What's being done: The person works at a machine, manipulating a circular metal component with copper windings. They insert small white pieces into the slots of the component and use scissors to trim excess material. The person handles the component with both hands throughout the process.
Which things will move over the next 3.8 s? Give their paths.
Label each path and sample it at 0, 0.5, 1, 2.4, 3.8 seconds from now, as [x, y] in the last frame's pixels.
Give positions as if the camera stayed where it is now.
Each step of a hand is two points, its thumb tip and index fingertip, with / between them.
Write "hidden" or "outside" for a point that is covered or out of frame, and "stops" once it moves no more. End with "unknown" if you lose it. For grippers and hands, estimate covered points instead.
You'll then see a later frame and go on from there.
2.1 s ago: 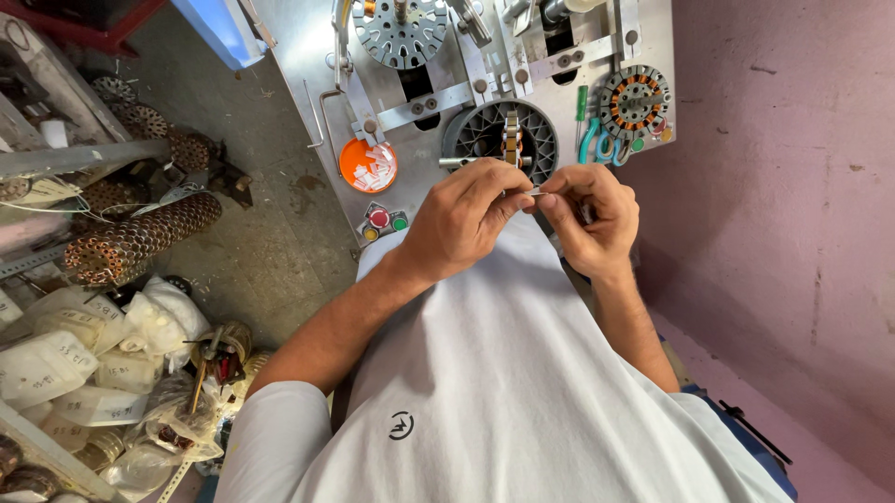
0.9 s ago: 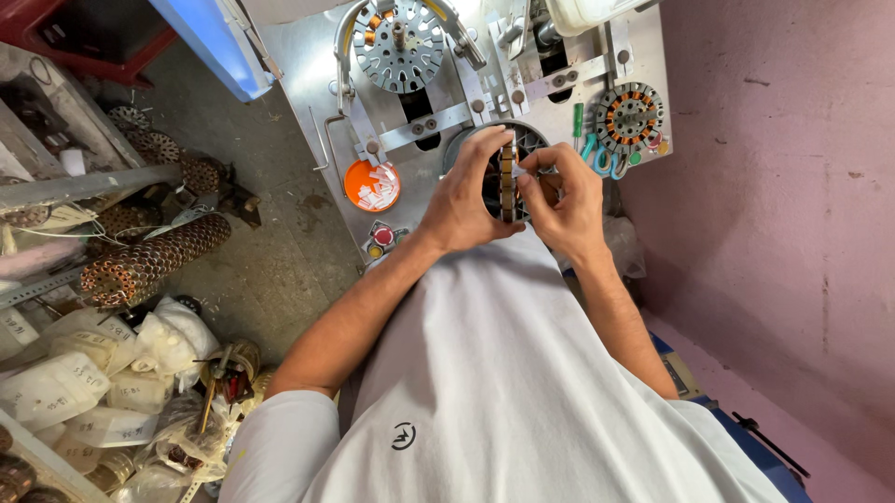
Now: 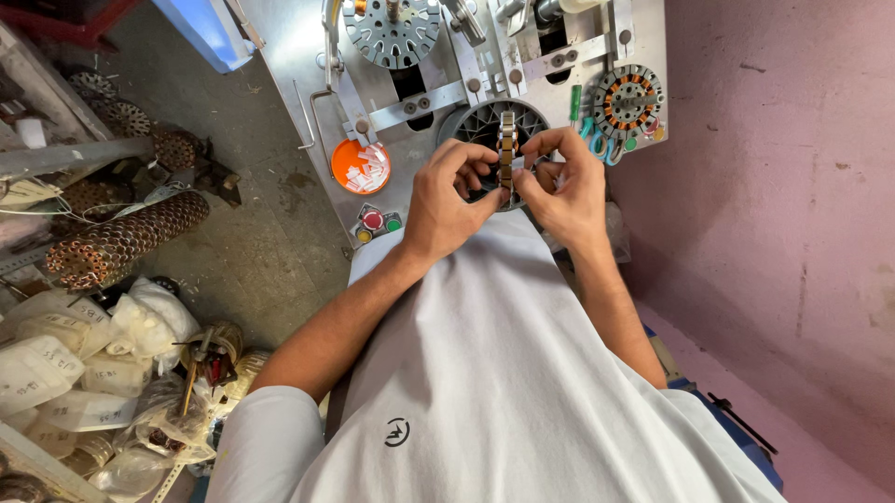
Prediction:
small white insulation piece: hidden hidden hidden [547, 221] [534, 187]
left hand: [505, 195]/[494, 162] [496, 179]/[497, 164] [492, 174]/[496, 163] [542, 221]/[538, 212] [528, 193]/[527, 180]
right hand: [521, 175]/[533, 151] [520, 172]/[527, 164] [514, 173]/[520, 163] [588, 157]/[510, 149] [542, 190]/[550, 186]

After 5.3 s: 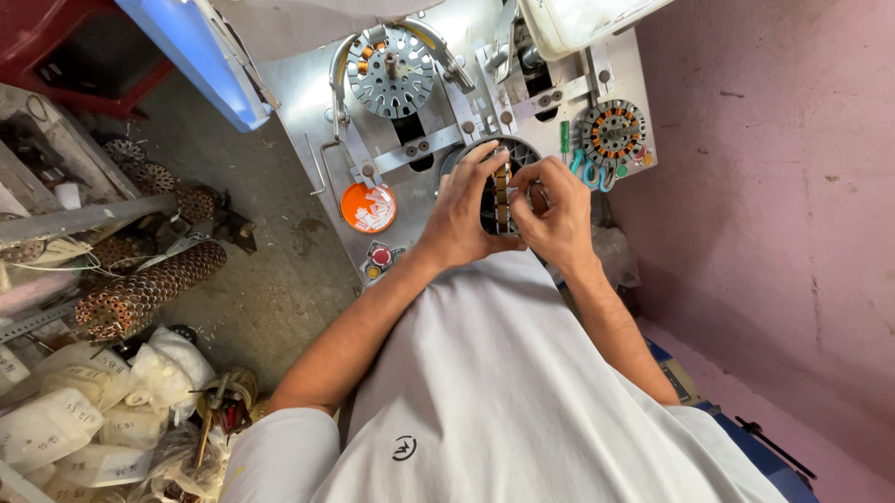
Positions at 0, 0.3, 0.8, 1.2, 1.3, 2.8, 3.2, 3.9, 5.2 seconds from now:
copper-wound stator with shaft: [502, 193] [501, 183] [499, 183] [496, 183] [497, 184] [495, 187] [485, 172] stops
small white insulation piece: hidden hidden hidden hidden hidden hidden [521, 226] [500, 227] [509, 192]
left hand: [525, 241]/[503, 147] [502, 218]/[491, 169] [491, 193]/[489, 183] [491, 194]/[489, 183] [491, 193]/[489, 182] [489, 188]/[487, 193] [502, 216]/[495, 198] [497, 211]/[504, 213] [496, 217]/[500, 188]
right hand: [518, 186]/[520, 179] [514, 185]/[521, 180] [517, 188]/[520, 180] [516, 188]/[520, 181] [514, 188]/[519, 182] [517, 202]/[511, 192] [545, 186]/[517, 155] [511, 224]/[514, 217] [516, 200]/[521, 185]

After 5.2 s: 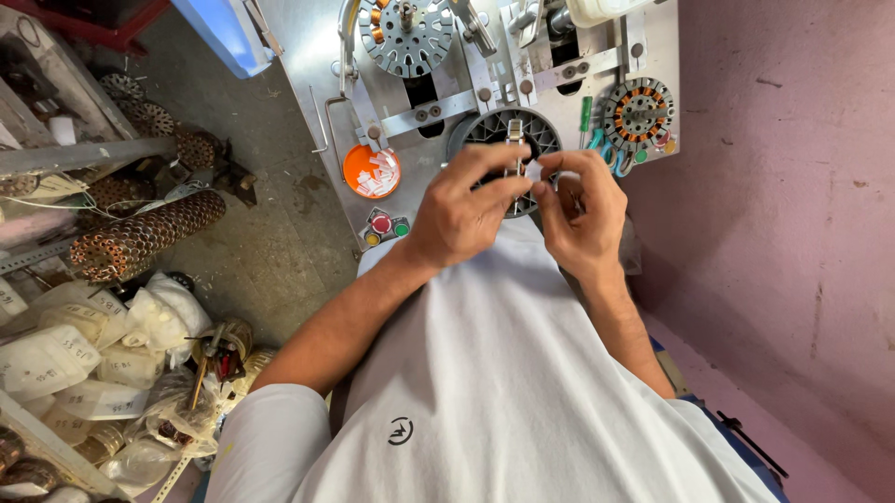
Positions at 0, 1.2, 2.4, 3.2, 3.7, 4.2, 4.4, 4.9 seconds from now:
copper-wound stator with shaft: [515, 156] [516, 164] [514, 166] [519, 169] [522, 156] [536, 155] [525, 166] [441, 235]
left hand: [517, 196]/[526, 166] [514, 187]/[501, 155] [501, 171]/[505, 165] [503, 177]/[505, 157] [499, 164]/[502, 136] [514, 159]/[512, 146] [494, 178]/[490, 173] [412, 288]/[406, 285]
right hand: [539, 180]/[547, 163] [532, 168]/[537, 160] [525, 175]/[532, 166] outside outside outside [561, 202]/[575, 140] [472, 270]/[463, 196]

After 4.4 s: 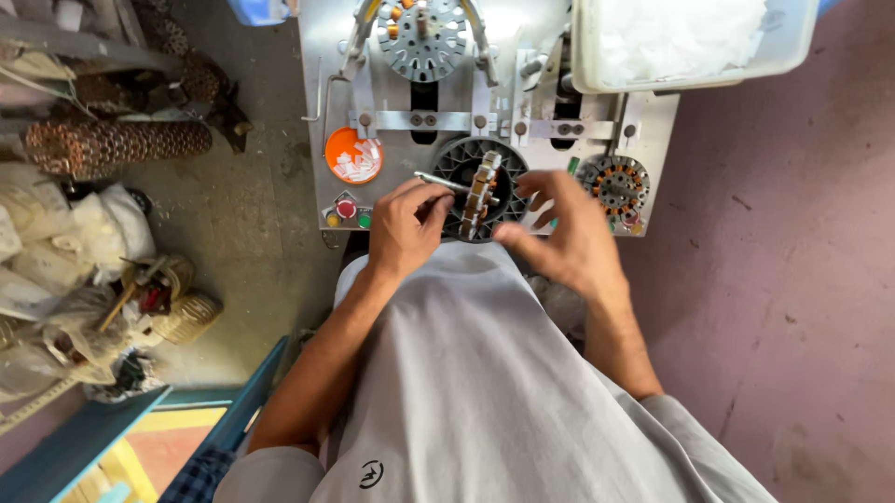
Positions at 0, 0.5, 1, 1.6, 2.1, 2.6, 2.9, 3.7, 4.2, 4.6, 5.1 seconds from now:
copper-wound stator with shaft: [480, 194] [379, 225] [119, 324] [21, 272] outside outside outside hidden hidden hidden hidden
copper-wound stator with shaft: [617, 189] [617, 189] [617, 189] [617, 189] [617, 189] [617, 189] [617, 189] [617, 189] [602, 187] [590, 186] [601, 228]
left hand: [448, 195]/[447, 190] [332, 263]/[327, 259] [66, 343]/[61, 342] [9, 293]/outside outside outside outside outside [283, 410]/[309, 400] [419, 263]/[422, 250] [442, 217]/[441, 185]
right hand: [499, 237]/[528, 187] [398, 270]/[414, 200] [178, 340]/[150, 278] [41, 266]/[40, 255] outside outside outside [319, 254]/[325, 249] [578, 252]/[579, 249] [595, 195]/[616, 186] [608, 238]/[618, 237]

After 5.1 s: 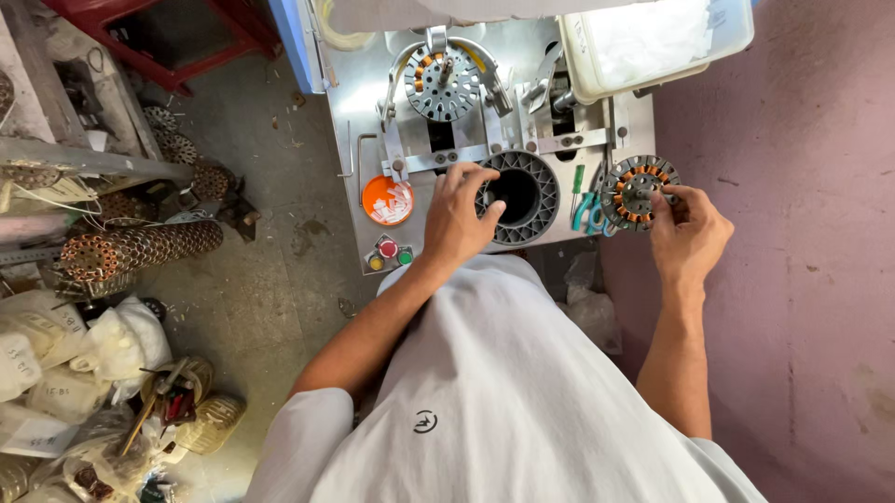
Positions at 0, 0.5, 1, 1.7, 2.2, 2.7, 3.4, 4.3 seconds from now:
copper-wound stator with shaft: [642, 193] [516, 198] [520, 217] [491, 213] [487, 216] [516, 218] [581, 202] [535, 185]
left hand: [499, 207]/[493, 176] [479, 201]/[479, 176] [513, 229]/[525, 205] [527, 223]/[525, 210] [535, 235]/[531, 184] [547, 224]/[531, 219] [483, 216]/[488, 202] [378, 164]/[385, 167]
right hand: [658, 193]/[667, 189] [529, 207]/[546, 209] [543, 214]/[547, 209] [537, 217]/[548, 207] [626, 182]/[622, 186] [492, 368]/[468, 380] [516, 277]/[560, 175] [508, 262]/[538, 165]

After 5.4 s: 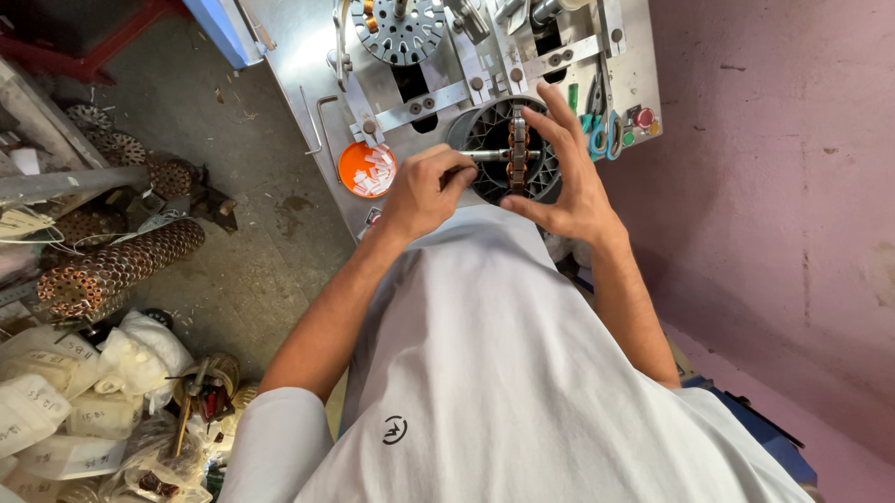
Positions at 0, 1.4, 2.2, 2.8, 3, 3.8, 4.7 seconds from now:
copper-wound stator with shaft: [517, 152] [516, 149] [510, 124] [501, 125] [495, 131] [499, 136] [501, 140]
left hand: [468, 173]/[467, 169] [487, 142]/[495, 154] [519, 147]/[517, 144] [513, 153]/[507, 153] stops
right hand: [498, 205]/[521, 116] [560, 142]/[574, 130] [579, 128]/[586, 120] [577, 121]/[594, 118] [571, 121]/[594, 107] [539, 148]/[539, 144] [538, 165]/[542, 162]

